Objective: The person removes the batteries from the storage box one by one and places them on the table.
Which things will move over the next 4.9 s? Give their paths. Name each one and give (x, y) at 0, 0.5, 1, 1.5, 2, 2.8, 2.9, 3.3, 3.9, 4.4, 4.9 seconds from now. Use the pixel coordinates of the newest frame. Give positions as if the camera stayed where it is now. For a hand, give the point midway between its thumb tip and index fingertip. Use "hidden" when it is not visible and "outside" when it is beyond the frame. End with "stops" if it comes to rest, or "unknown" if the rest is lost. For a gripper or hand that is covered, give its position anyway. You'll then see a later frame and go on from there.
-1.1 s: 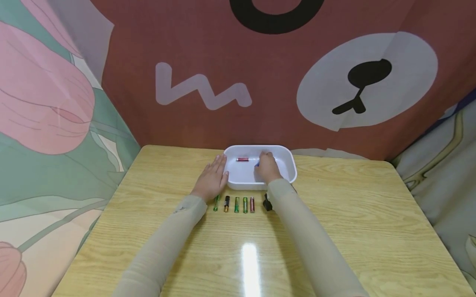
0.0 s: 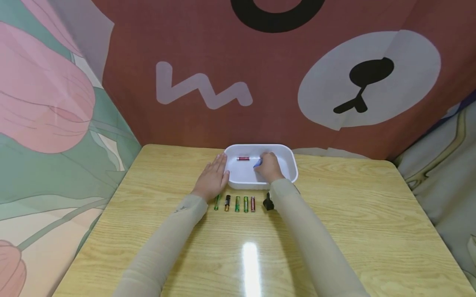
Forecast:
blue battery: (258, 164) (257, 161) (255, 161) (255, 163) (259, 168) (262, 179) (263, 180) (265, 186) (264, 196) (263, 200) (263, 203)
right hand: (260, 165) (258, 162) (255, 162) (256, 163) (260, 168) (264, 179) (265, 180) (267, 186) (265, 196) (264, 200) (264, 203)

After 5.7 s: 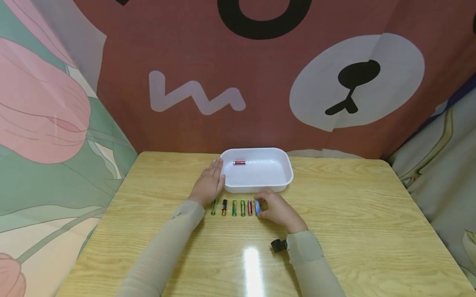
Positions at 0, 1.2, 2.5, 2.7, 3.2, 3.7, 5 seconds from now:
right hand: (258, 208) (257, 209) (257, 208) (257, 206) (256, 199) (256, 185) (247, 166)

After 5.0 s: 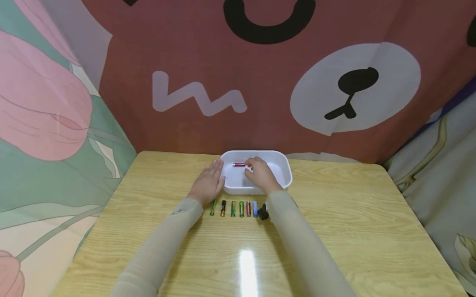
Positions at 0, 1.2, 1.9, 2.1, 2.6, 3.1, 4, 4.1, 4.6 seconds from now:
right hand: (247, 168) (239, 170) (239, 175) (241, 175) stops

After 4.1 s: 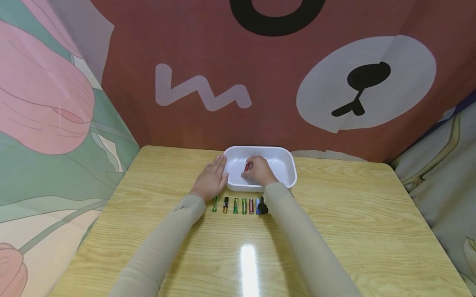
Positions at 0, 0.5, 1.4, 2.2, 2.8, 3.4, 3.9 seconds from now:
red battery: (247, 167) (246, 166) (246, 164) (253, 174) (263, 190) (267, 202) (268, 205)
right hand: (245, 170) (245, 169) (246, 165) (252, 173) (263, 190) (266, 202) (268, 206)

